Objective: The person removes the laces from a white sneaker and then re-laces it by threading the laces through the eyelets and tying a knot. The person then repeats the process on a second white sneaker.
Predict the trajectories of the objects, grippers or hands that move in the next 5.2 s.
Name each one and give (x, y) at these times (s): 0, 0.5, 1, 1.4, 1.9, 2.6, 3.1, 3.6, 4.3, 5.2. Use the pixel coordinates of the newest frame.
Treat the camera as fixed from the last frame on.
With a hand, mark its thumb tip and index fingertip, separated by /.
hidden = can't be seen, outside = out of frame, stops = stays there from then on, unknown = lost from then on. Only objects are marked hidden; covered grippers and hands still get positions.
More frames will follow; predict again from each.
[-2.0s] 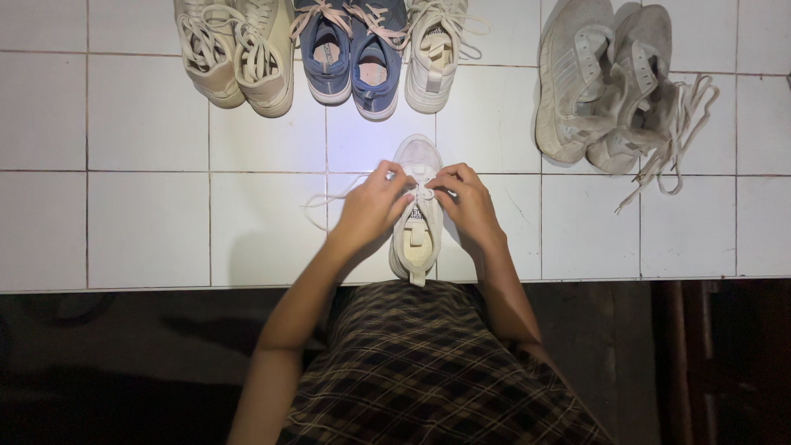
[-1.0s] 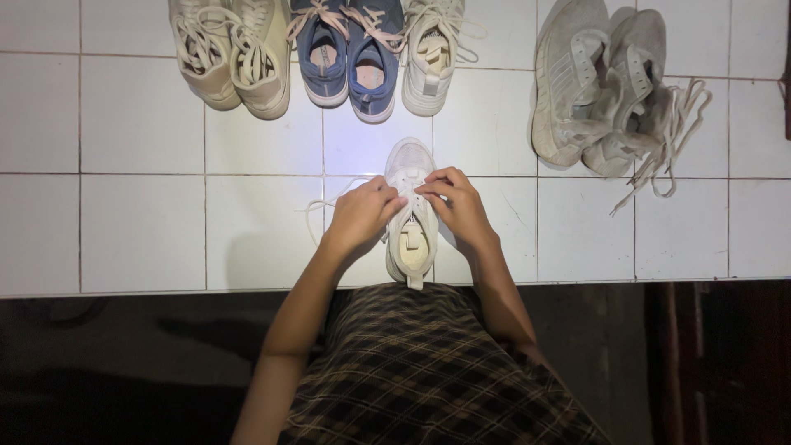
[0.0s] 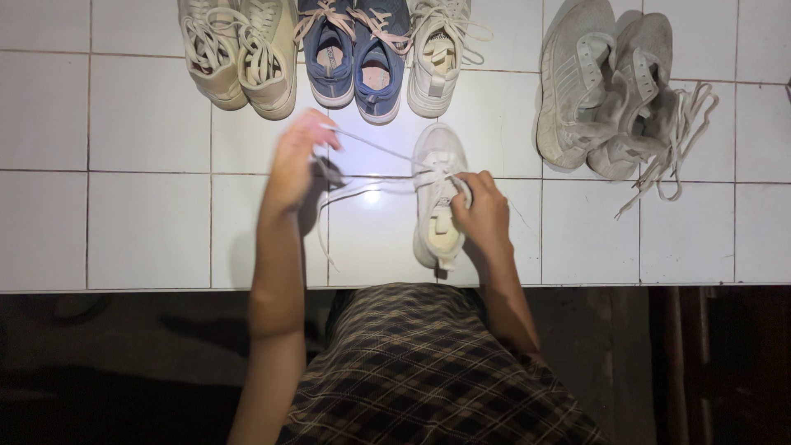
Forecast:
white shoelace: (414, 171) (417, 172) (430, 177) (439, 178) (439, 180) (443, 182) (445, 182) (450, 184) (442, 181) (443, 182)
left hand: (319, 130)/(332, 138) (150, 145)/(171, 154) (415, 172)/(423, 161) (436, 176)/(432, 172) (430, 179)/(435, 172) (438, 186)/(433, 181) (436, 189)/(436, 183) (442, 192)/(432, 174) (433, 178)/(438, 168) (430, 184)/(430, 179)
right hand: (460, 193)/(457, 177) (462, 180)/(464, 176) (460, 188)/(455, 183) (456, 191)/(452, 185) (454, 192)/(449, 185) (454, 191)/(449, 185) (455, 190)/(450, 186) (498, 162)/(488, 164) (452, 187)/(453, 179) (452, 192)/(453, 184)

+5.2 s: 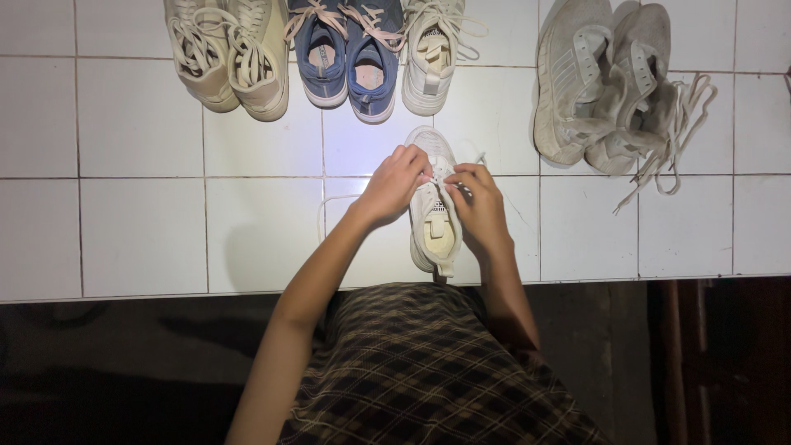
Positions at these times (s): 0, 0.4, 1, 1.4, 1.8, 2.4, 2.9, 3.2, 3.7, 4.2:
white shoelace: (439, 178) (435, 178) (438, 179) (428, 181) (426, 177) (397, 175) (431, 175) (432, 175) (423, 176) (422, 176)
left hand: (426, 180)/(425, 176) (424, 193)/(410, 185) (432, 207)/(413, 189) (417, 198)/(419, 191) (416, 191)/(417, 189) (224, 99)/(240, 91) (426, 188)/(423, 181) (424, 191)/(417, 186) (411, 197)/(401, 194) (417, 185)/(410, 186)
right hand: (448, 189)/(448, 180) (451, 187)/(455, 182) (477, 178)/(468, 164) (441, 187)/(439, 181) (430, 189)/(432, 183) (451, 181)/(456, 172) (444, 181)/(444, 172) (442, 184)/(442, 176) (444, 180)/(438, 175) (431, 191)/(431, 182)

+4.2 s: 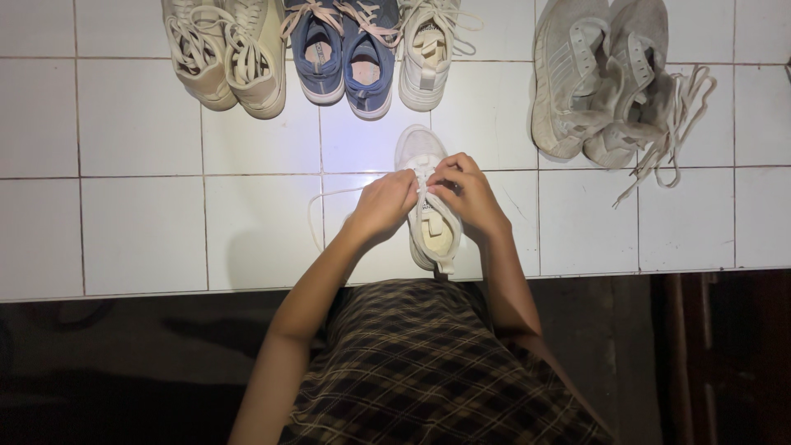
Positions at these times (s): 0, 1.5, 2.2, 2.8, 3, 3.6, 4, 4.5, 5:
white sneaker: (428, 198) (426, 200) (453, 178) (443, 183) (444, 183) (444, 183) (444, 184) (433, 184) (428, 181)
white shoelace: (421, 177) (417, 181) (422, 162) (447, 159) (452, 159) (456, 161) (457, 171) (456, 169) (438, 160)
left hand: (417, 185)/(410, 187) (396, 171)/(394, 182) (232, 131)/(242, 148) (447, 176)/(447, 169) (449, 176)/(450, 170) (451, 177)/(450, 172) (455, 187)/(448, 171) (424, 194)/(414, 168) (425, 179)/(426, 169)
right hand: (431, 191)/(431, 183) (449, 198)/(443, 175) (469, 173)/(472, 161) (463, 180)/(460, 174) (467, 181)/(463, 174) (470, 182)/(464, 176) (467, 179)/(466, 174) (621, 181)/(633, 185) (448, 175)/(447, 167)

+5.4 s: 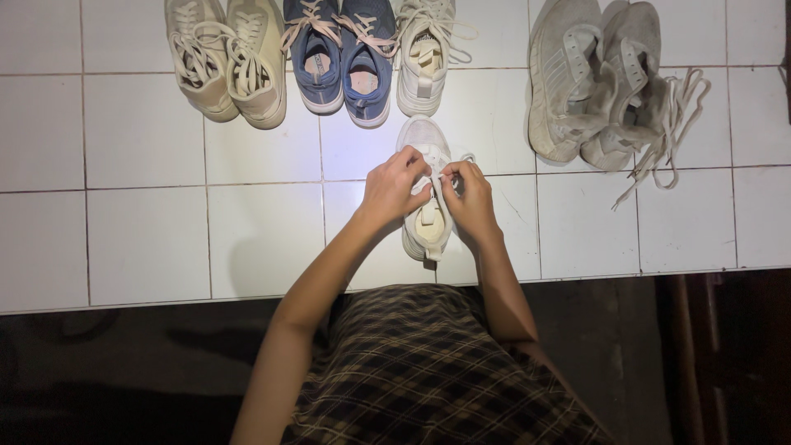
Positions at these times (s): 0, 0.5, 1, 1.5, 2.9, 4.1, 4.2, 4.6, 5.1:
white shoelace: (435, 167) (433, 167) (435, 170) (420, 171) (425, 167) (421, 174) (422, 176) (433, 176) (419, 178)
left hand: (428, 186)/(426, 174) (430, 176)/(425, 171) (421, 183)/(414, 174) (400, 168)/(397, 171) (422, 176)/(416, 167) (414, 195)/(402, 192) (409, 193)/(398, 190) (419, 201)/(403, 188) (408, 196)/(408, 194)
right hand: (444, 178)/(446, 173) (442, 180)/(440, 172) (446, 177)/(448, 179) (448, 183)/(451, 177) (436, 179)/(432, 173) (443, 180)/(447, 178) (445, 182)/(449, 180) (469, 172)/(455, 160) (428, 191)/(428, 180)

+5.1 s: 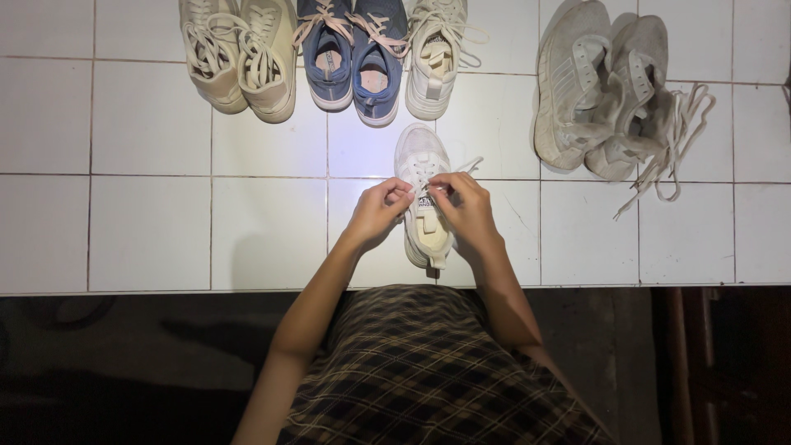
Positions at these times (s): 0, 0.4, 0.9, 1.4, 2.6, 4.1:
white shoelace: (424, 179) (421, 177) (416, 178) (399, 189) (418, 181) (413, 192)
left hand: (413, 197)/(413, 195) (412, 196)/(412, 194) (405, 186)/(405, 186) (239, 150)/(249, 152) (415, 195)/(403, 190) (368, 167)/(374, 157)

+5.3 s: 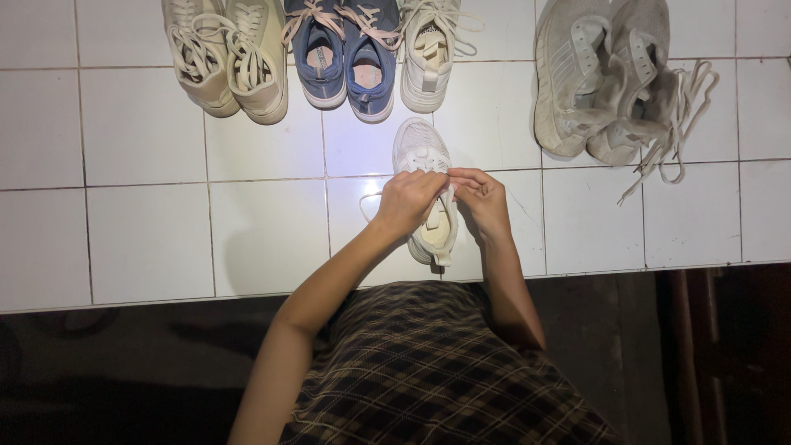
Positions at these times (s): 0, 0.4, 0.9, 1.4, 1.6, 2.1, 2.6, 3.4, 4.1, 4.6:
white shoelace: (429, 171) (445, 179) (438, 178) (425, 177) (427, 178) (431, 173) (453, 170) (444, 163) (428, 178) (428, 177)
left hand: (446, 188)/(441, 186) (444, 191)/(438, 164) (420, 176)/(408, 166) (405, 194)/(396, 194) (398, 187)/(391, 184) (426, 192)/(424, 175) (452, 173)/(455, 162) (438, 190)/(426, 182) (370, 176)/(360, 175) (407, 197)/(400, 182)
right hand: (454, 187)/(452, 171) (489, 166)/(487, 155) (527, 164)/(537, 147) (473, 180)/(466, 177) (480, 187)/(476, 176) (449, 182)/(451, 164) (439, 202)/(435, 189) (440, 177)/(441, 163) (507, 168)/(496, 175) (462, 192)/(462, 175)

